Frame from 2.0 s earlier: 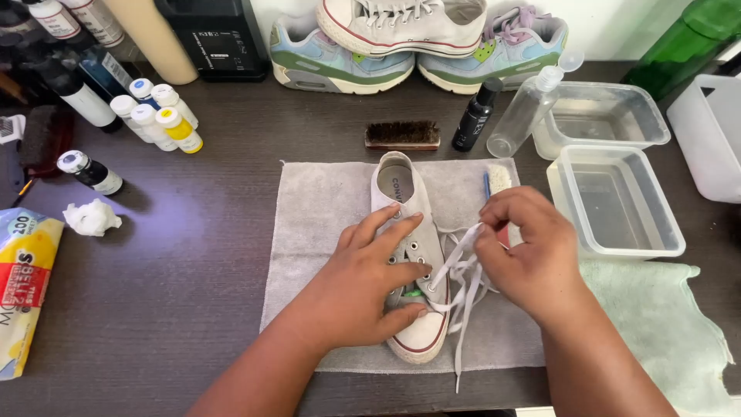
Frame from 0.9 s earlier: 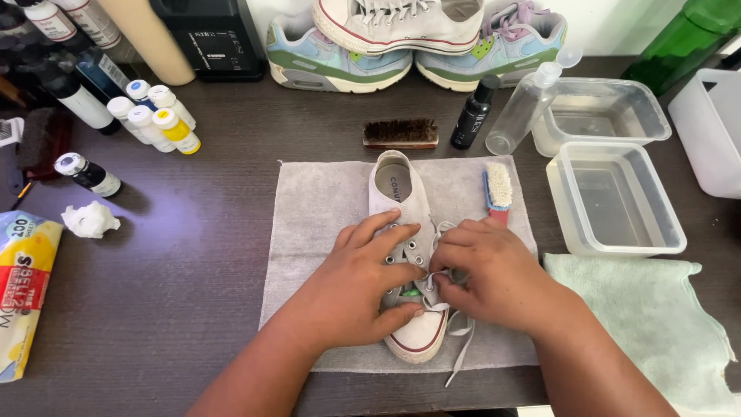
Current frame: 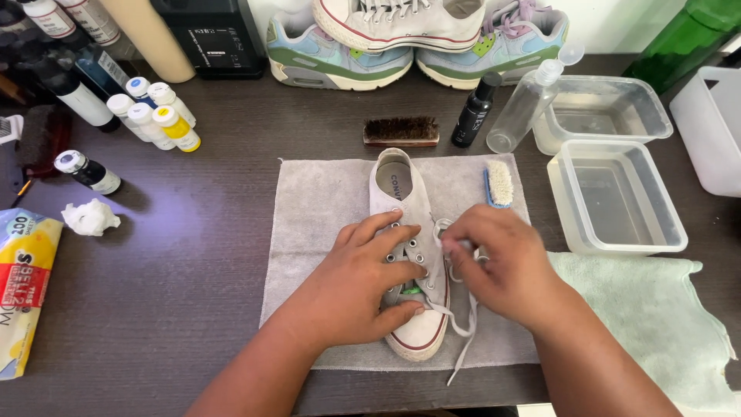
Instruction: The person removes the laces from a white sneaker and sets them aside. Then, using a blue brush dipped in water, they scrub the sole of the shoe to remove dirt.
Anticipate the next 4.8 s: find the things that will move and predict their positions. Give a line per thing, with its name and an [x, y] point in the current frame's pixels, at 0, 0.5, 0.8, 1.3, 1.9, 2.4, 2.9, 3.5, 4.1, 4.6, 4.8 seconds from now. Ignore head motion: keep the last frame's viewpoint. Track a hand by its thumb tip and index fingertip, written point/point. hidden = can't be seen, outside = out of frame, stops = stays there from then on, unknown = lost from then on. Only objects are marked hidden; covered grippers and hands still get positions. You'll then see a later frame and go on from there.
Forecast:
white shoelace: [457, 290] [439, 283] [448, 297] [441, 286] [446, 287] [448, 258] [444, 264] [449, 237] [461, 249] [444, 249] [429, 225]
left hand: [420, 311]/[422, 280] [418, 310]/[420, 280] [420, 310]/[420, 280] [417, 310]/[417, 280] [417, 310]/[420, 278] [414, 312]/[419, 280] [414, 312]/[418, 281] [414, 310]/[418, 280] [424, 287]/[416, 251] [415, 262]/[427, 267] [280, 199]/[299, 197]
right hand: [448, 241]/[448, 246] [441, 288]/[439, 283] [447, 261]/[451, 264] [439, 285]/[431, 280] [441, 281]/[429, 270] [460, 236]/[458, 220] [453, 245]/[458, 250] [445, 274]/[449, 274] [482, 216]/[483, 215] [448, 244]/[447, 241] [459, 230]/[458, 227]

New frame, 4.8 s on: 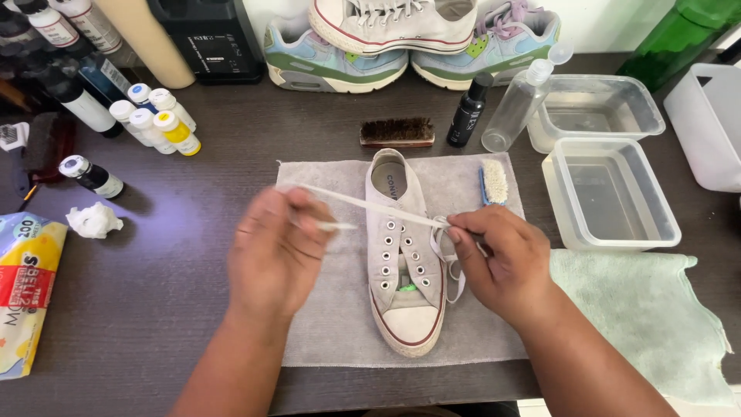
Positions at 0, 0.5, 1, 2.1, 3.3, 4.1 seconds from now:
white shoelace: [423, 222] [394, 220] [410, 273] [393, 247] [337, 183] [405, 277]
left hand: [276, 199]/[295, 197] [281, 179]/[297, 178] [415, 293]/[388, 298] [343, 250]/[349, 224] [176, 175]/[190, 190] [425, 296]/[425, 303]
right hand: [452, 227]/[452, 224] [457, 237]/[453, 235] [420, 278]/[422, 245] [433, 235]/[430, 233] [498, 190]/[490, 186] [426, 270]/[424, 254]

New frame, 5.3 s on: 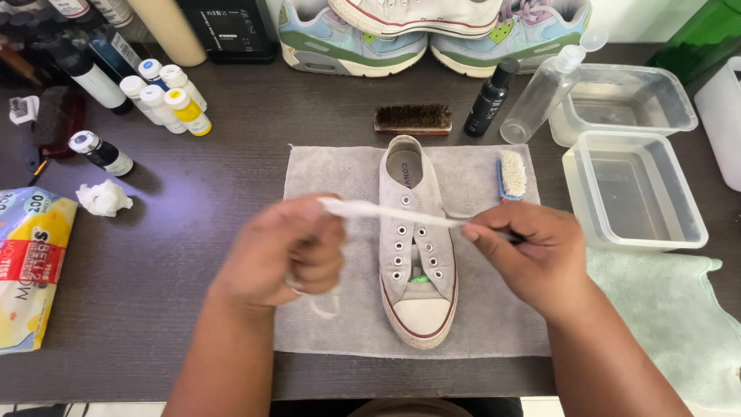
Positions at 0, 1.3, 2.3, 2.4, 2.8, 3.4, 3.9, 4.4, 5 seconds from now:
white shoelace: [365, 211] [423, 271] [440, 254] [441, 253] [430, 244] [426, 232] [433, 241] [442, 244] [433, 260]
left hand: [320, 207]/[326, 237] [431, 269]/[422, 298] [429, 255]/[438, 290] [430, 265]/[424, 306] [411, 256]/[410, 293] [402, 237]/[392, 277] [412, 256]/[396, 279] [425, 262]/[394, 284] [420, 262]/[420, 290]
right hand: [467, 225]/[468, 225] [440, 312]/[429, 233] [454, 246]/[444, 242] [457, 243]/[448, 238] [464, 235]/[458, 229] [461, 234]/[455, 228] [466, 231]/[462, 228] [463, 240]/[458, 228] [441, 259]/[432, 250]

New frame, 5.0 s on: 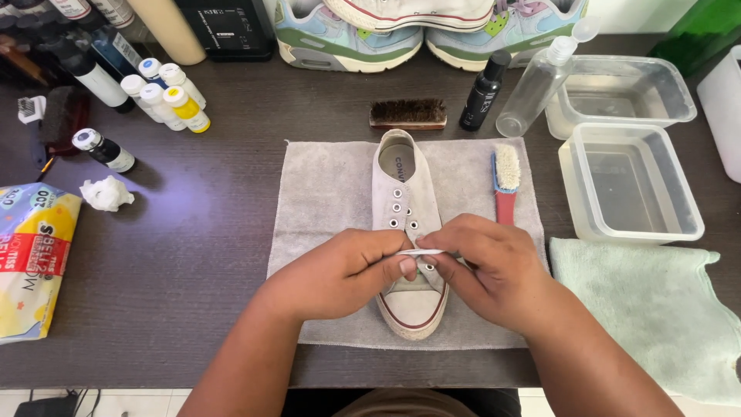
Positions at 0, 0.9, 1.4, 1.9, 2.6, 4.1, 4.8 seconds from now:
white canvas sneaker: [409, 235] [405, 234] [405, 233] [409, 230] [409, 229] [403, 235] [355, 216]
white shoelace: [419, 251] [316, 214] [211, 169] [234, 204] [235, 217] stops
left hand: [406, 253]/[407, 281] [311, 174]/[327, 173] [212, 181]/[213, 181] [257, 191]/[231, 168] [222, 235]/[206, 213] [391, 213]/[370, 212] [367, 204]/[379, 214]
right hand: [427, 250]/[418, 242] [393, 272]/[378, 261] [394, 288]/[384, 268] [405, 276]/[397, 261] [407, 276]/[399, 258] [444, 219]/[431, 208] [400, 261]/[431, 179]

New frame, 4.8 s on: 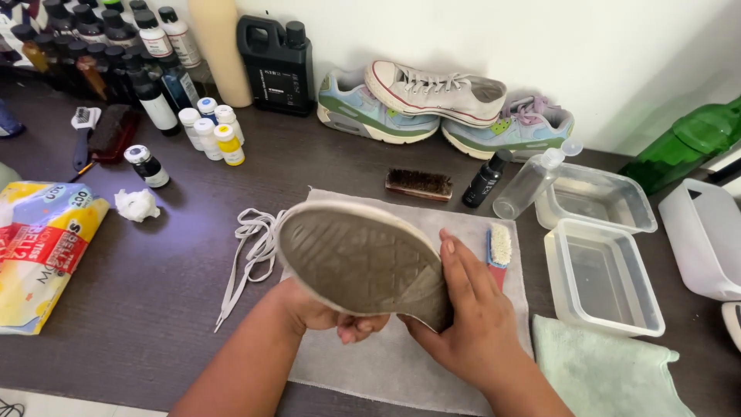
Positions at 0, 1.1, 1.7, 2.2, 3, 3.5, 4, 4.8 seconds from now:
white canvas sneaker: [365, 264] [398, 238] [386, 255] [406, 284] [385, 305] [381, 317] stops
blue and red scrub brush: [498, 257] [498, 257] [498, 257] [498, 257] [498, 257] [498, 257] [493, 264] [613, 254]
left hand: [382, 256]/[390, 266] [342, 214]/[387, 243] [362, 225]/[372, 202] [399, 242]/[401, 217] [401, 254]/[396, 246] [398, 269]/[382, 260] [392, 265]/[384, 264] [392, 265]/[391, 270]
right hand: [404, 313]/[446, 243] [405, 325]/[453, 243] [427, 321]/[434, 257] [459, 282]/[465, 245] [473, 254]/[477, 239] [512, 252]/[528, 260] [491, 279]/[509, 267] [630, 266]/[606, 276]

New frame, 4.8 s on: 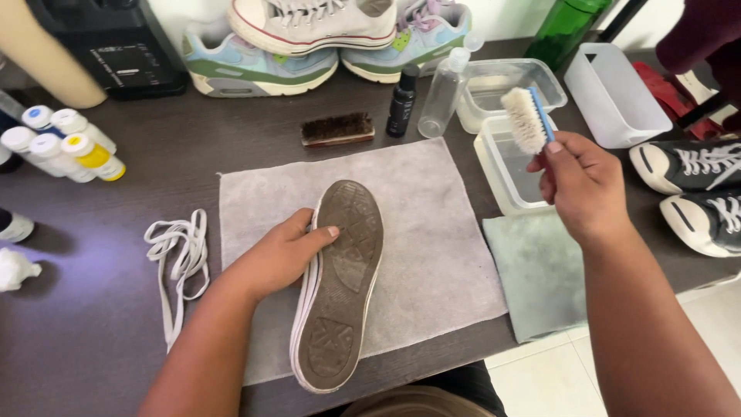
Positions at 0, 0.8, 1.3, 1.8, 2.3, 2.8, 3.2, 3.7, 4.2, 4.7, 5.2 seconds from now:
white canvas sneaker: [338, 285] [337, 268] [337, 261] [339, 265] [338, 267] [342, 255] [342, 246] stops
blue and red scrub brush: [537, 139] [564, 141] [559, 143] [558, 144] [590, 119] [629, 78] [615, 89] [608, 91] stops
left hand: [333, 227]/[336, 230] [328, 225]/[339, 221] [326, 226]/[342, 218] [329, 227]/[342, 223] [328, 226]/[334, 237] [332, 220]/[339, 208] [328, 226]/[343, 217] stops
right hand: [554, 145]/[536, 162] [548, 164]/[548, 150] [543, 167]/[538, 161] [545, 167]/[538, 162] [564, 144]/[553, 143] [589, 115]/[590, 100] [576, 131]/[580, 116] [573, 133]/[579, 116] [572, 134]/[577, 118] stops

